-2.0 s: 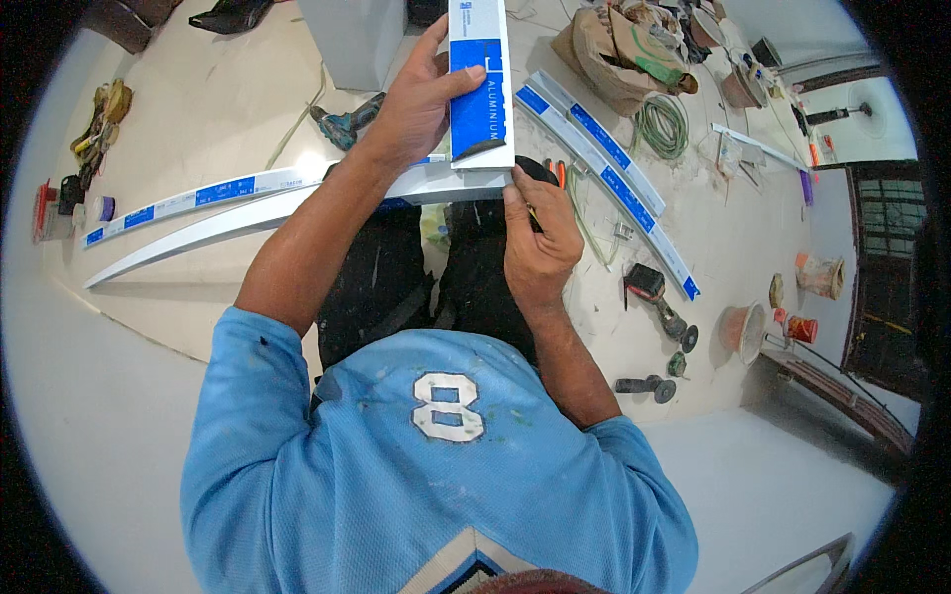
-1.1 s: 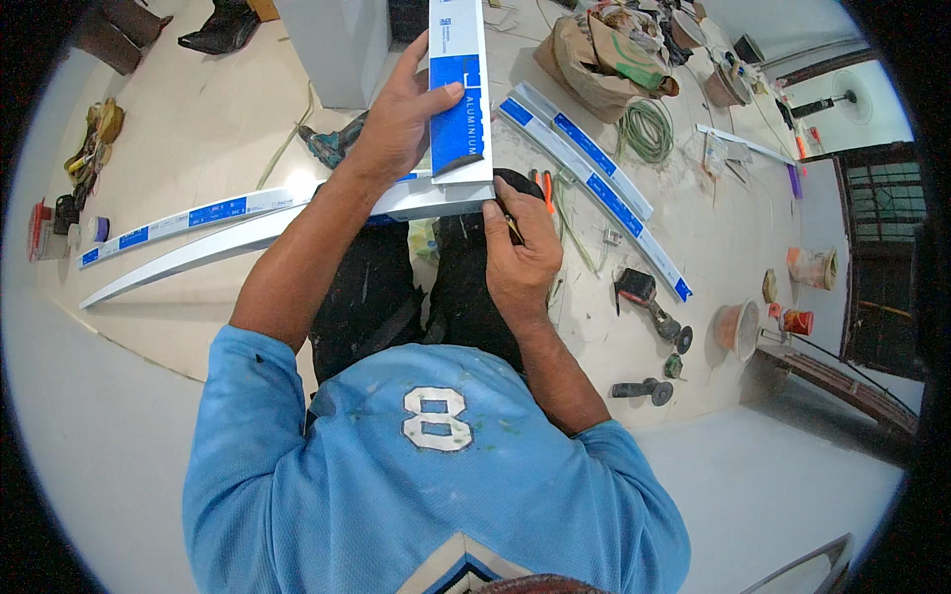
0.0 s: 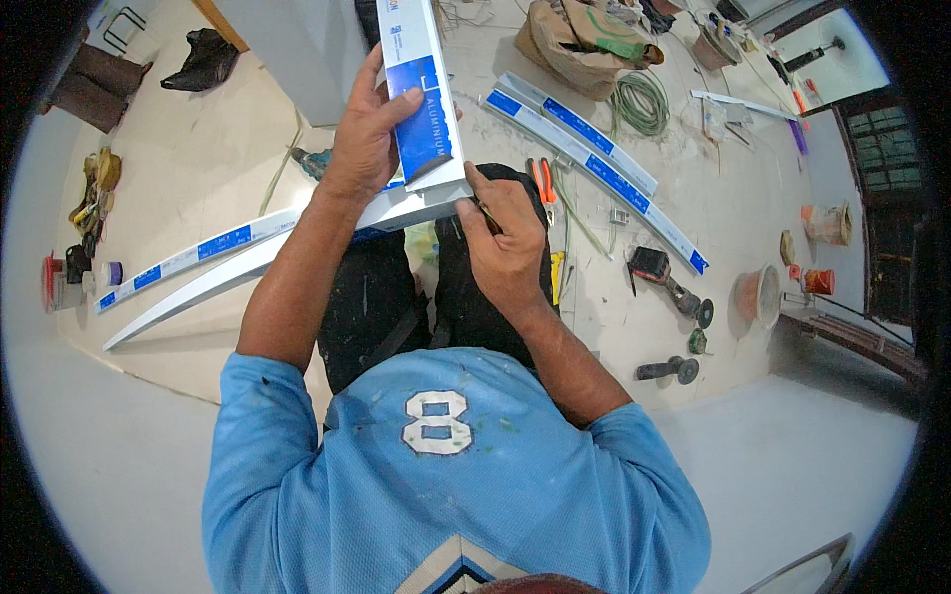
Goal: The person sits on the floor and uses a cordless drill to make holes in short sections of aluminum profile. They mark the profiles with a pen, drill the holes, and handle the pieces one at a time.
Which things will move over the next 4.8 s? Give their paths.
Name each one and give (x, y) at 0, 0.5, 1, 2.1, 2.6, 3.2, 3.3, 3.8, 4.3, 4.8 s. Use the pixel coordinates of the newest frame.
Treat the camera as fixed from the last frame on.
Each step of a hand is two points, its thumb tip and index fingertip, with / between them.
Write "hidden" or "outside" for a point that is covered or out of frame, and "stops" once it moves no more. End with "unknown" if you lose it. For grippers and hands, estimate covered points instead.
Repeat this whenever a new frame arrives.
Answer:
short aluminium profile with blue label film: (418, 86) (401, 47) (395, 57) (413, 88) (416, 88) (419, 87) stops
black marker pen with white cap: hidden hidden hidden (565, 238) (529, 229) (533, 241) (529, 213) (532, 183) stops
left hand: (423, 94)/(398, 48) (397, 91)/(388, 52) (392, 90)/(373, 57) (416, 95)/(390, 49) (418, 92)/(390, 47) (422, 92)/(393, 45) stops
right hand: (464, 207)/(469, 170) (510, 195)/(527, 167) (584, 299)/(587, 301) (515, 203)/(509, 167) (475, 209)/(472, 172) (491, 215)/(493, 196) (484, 203)/(485, 188) (479, 191)/(481, 181) stops

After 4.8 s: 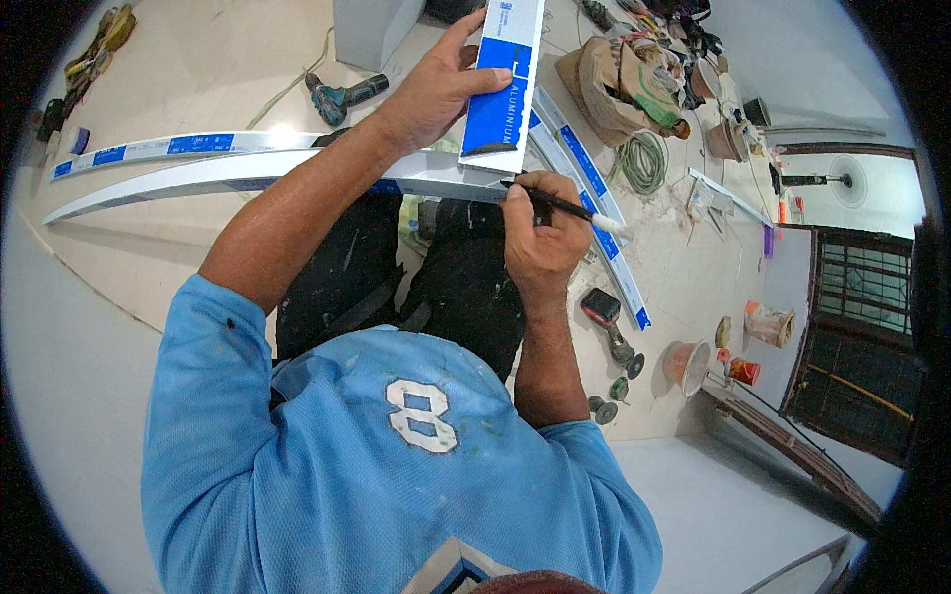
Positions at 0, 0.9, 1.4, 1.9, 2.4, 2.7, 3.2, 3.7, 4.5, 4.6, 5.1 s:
short aluminium profile with blue label film: (505, 74) (512, 75) (512, 73) (511, 73) (493, 65) (485, 55) (625, 116) (589, 194) (490, 130) (487, 130) (471, 127)
long white aluminium profile: (253, 169) (253, 169) (253, 169) (253, 169) (253, 169) (253, 169) (253, 169) (263, 172) (270, 177) (268, 179) (260, 185)
black marker pen with white cap: (565, 205) (542, 213) (540, 214) (535, 215) (622, 138) (557, 78) (672, 190) hidden hidden hidden hidden
left hand: (510, 80)/(498, 19) (507, 82)/(496, 12) (508, 82)/(498, 12) (512, 80)/(495, 22) (497, 65)/(481, 16) (492, 56)/(472, 14) (483, 61)/(509, 67) (429, 201)/(442, 160) (431, 212)/(443, 174) stops
right hand: (514, 191)/(520, 186) (492, 194)/(499, 185) (492, 193)/(500, 184) (492, 193)/(499, 185) (572, 91)/(567, 96) (490, 67)/(513, 79) (634, 161)/(630, 155) (564, 262)/(573, 254) (510, 212)/(516, 201) (507, 208)/(509, 198) (488, 206)/(488, 201)

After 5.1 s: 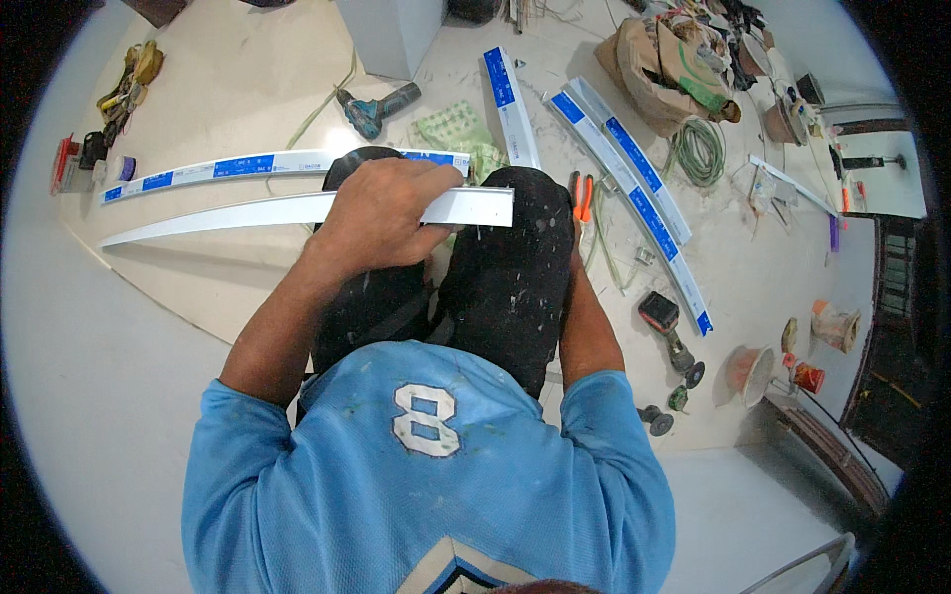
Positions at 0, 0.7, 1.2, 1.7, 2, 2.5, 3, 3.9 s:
black marker pen with white cap: hidden (635, 253) (597, 246) (594, 246) (595, 248) (593, 246) (592, 245) (536, 286)
right hand: (537, 208)/(537, 203) (586, 227)/(586, 210) (530, 222)/(537, 217) (529, 221)/(536, 214) (524, 224)/(533, 221) (521, 222)/(530, 219) (521, 223)/(530, 220) (491, 241)/(499, 232)

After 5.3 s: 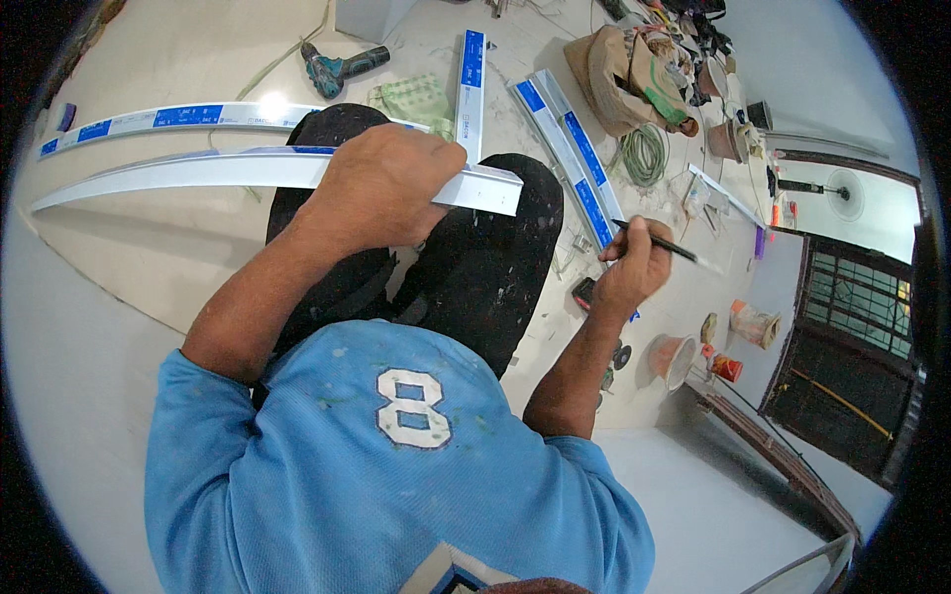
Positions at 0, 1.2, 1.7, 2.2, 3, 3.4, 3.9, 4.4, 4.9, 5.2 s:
short aluminium profile with blue label film: (471, 110) (471, 110) (471, 110) (471, 110) (471, 110) (471, 110) (442, 100) (439, 98) (432, 104) (432, 104)
long white aluminium profile: (260, 169) (231, 161) (199, 174) (211, 159) (240, 161) (244, 156) (230, 165) (227, 166) (223, 162) (205, 157)
black marker pen with white cap: (669, 247) (523, 291) (519, 290) (526, 294) hidden hidden hidden hidden hidden hidden
black and silver cordless drill: hidden (535, 220) (535, 220) (535, 220) (535, 220) (535, 220) (535, 220) (535, 220) (481, 192) (487, 201)
left hand: (430, 202)/(446, 163) (408, 187)/(431, 143) (389, 196)/(408, 152) (393, 193)/(401, 152) (410, 197)/(404, 173) (405, 187)/(410, 156) (404, 195)/(399, 171) (389, 199)/(388, 174) (394, 200)/(398, 164) (378, 200)/(391, 153)
right hand: (628, 222)/(625, 227) (519, 305)/(518, 308) (514, 306)/(517, 307) (506, 303)/(511, 306) (541, 202)/(564, 197) (457, 174)/(480, 172) (392, 165)/(425, 160) (377, 159)/(411, 162) (440, 193)/(445, 188) (440, 199)/(440, 190)

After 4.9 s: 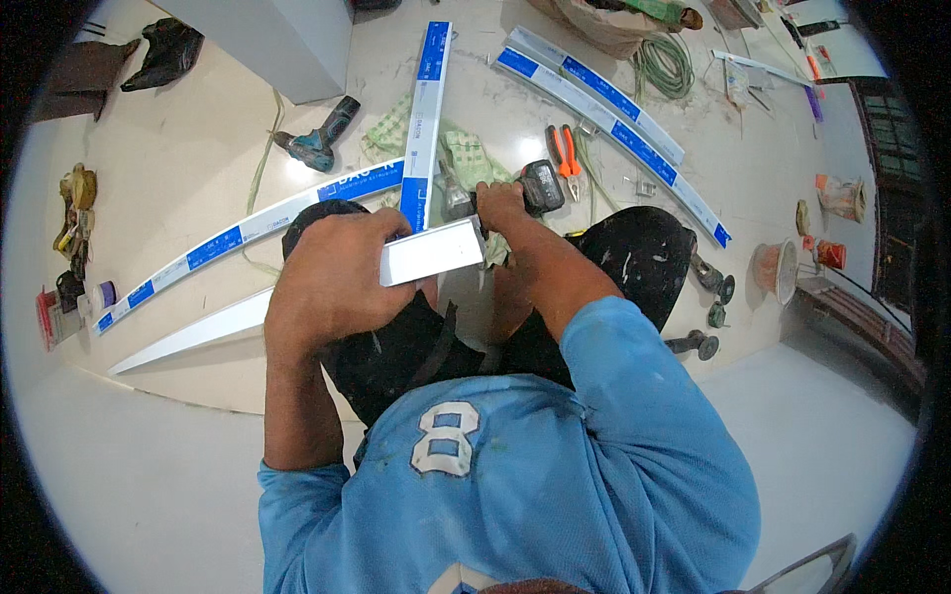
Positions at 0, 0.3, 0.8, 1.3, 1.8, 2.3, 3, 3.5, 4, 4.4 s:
long white aluminium profile: (250, 312) (234, 318) (212, 343) (243, 336) (254, 345) stops
black and silver cordless drill: (513, 195) (522, 204) (555, 99) (646, 243) (611, 275) (606, 273) (608, 271) (610, 270) (616, 268) (624, 306)
left hand: (409, 282)/(398, 240) (395, 289)/(386, 234) (391, 295)/(370, 207) (405, 301)/(399, 242) (551, 356)/(543, 320) (452, 288)/(443, 276) (441, 273)/(454, 261) (378, 286)/(348, 276) (419, 300)/(389, 299) (579, 393)/(571, 265)
right hand: (482, 200)/(485, 191) (484, 207)/(481, 197) (552, 102)/(553, 70) (657, 285)/(673, 227) (608, 324)/(628, 283) (608, 315)/(629, 277) (609, 318)/(630, 275) (610, 317)/(631, 272) (614, 315)/(635, 270) (613, 332)/(636, 283)

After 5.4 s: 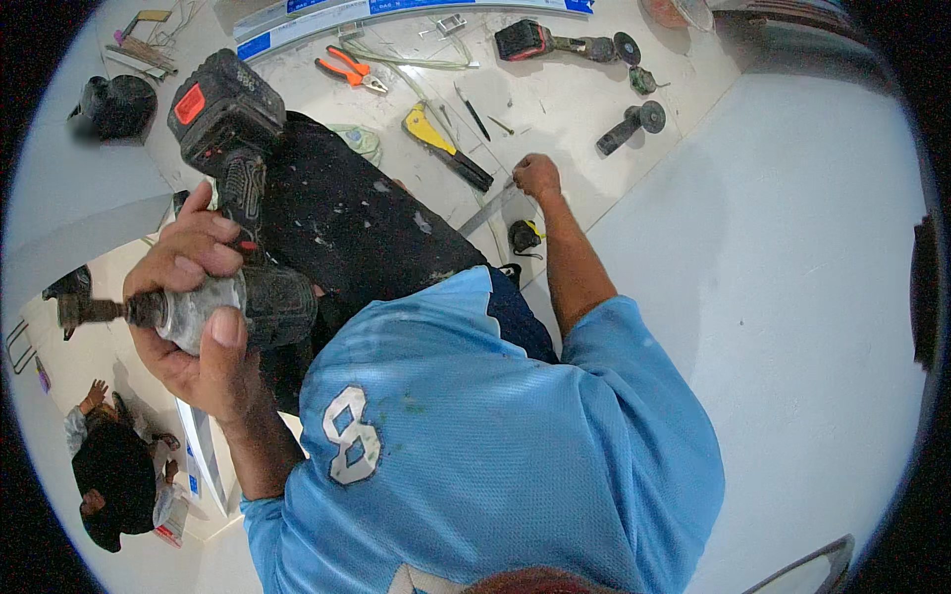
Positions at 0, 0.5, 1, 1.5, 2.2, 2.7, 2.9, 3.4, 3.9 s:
long white aluminium profile: (202, 445) (202, 445) (202, 445) (202, 445) (202, 445) (202, 445) (202, 445) (202, 445) (173, 450)
black and silver cordless drill: (238, 267) (248, 249) (236, 250) (228, 179) (221, 171) (253, 131) (286, 106) (314, 115) (307, 124)
long metal screw: (502, 125) (507, 105) (475, 72) (124, 132) (161, 102) (67, 114) (85, 107) (107, 86) (105, 80)
left hand: (238, 323)/(192, 268) (258, 334)/(223, 302) (228, 300)/(205, 256) (266, 172)/(253, 152) (264, 173)/(253, 154) (101, 143)/(131, 95) (106, 163)/(156, 87) (220, 309)/(179, 235) (216, 291)/(192, 247)
right hand: (514, 170)/(516, 171) (503, 108)/(509, 105) (479, 75)/(477, 72) (134, 108)/(126, 110) (173, 108)/(151, 100) (224, 127)/(237, 26) (275, 129)/(291, 38) (284, 156)/(246, 126) (267, 175)/(236, 131)

